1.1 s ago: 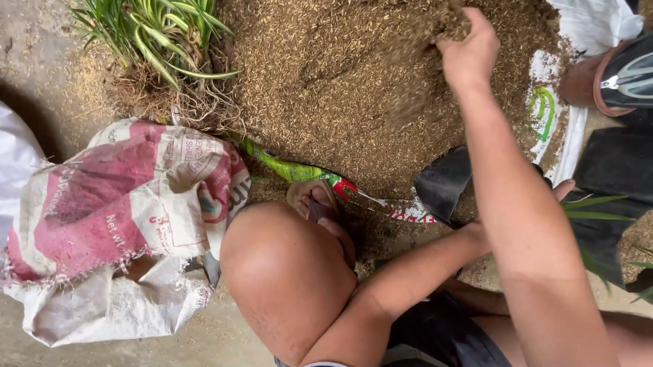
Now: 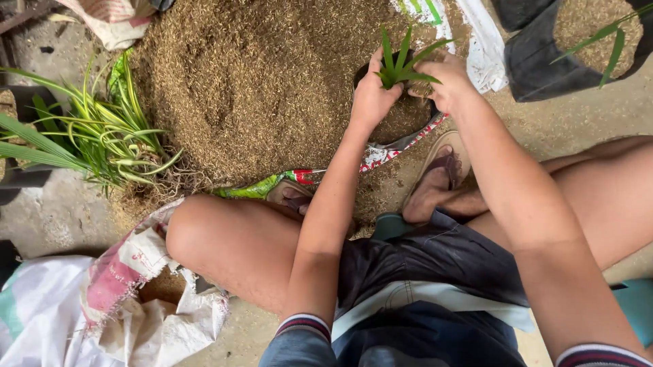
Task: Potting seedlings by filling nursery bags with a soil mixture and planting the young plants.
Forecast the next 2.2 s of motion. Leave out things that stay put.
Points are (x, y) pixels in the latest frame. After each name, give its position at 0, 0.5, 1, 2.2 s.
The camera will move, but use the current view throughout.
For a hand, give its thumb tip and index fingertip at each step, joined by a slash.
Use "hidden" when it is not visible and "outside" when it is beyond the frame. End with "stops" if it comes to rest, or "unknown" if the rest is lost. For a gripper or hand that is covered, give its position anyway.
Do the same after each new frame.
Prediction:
small green seedling: (400, 65) (404, 66) (410, 69) (426, 67)
left hand: (397, 87)/(381, 44) (405, 86)/(387, 44) (409, 88)/(404, 51) (429, 88)/(393, 20)
right hand: (416, 65)/(420, 61) (425, 73)/(432, 59) (415, 81)/(408, 82) (343, 127)/(337, 114)

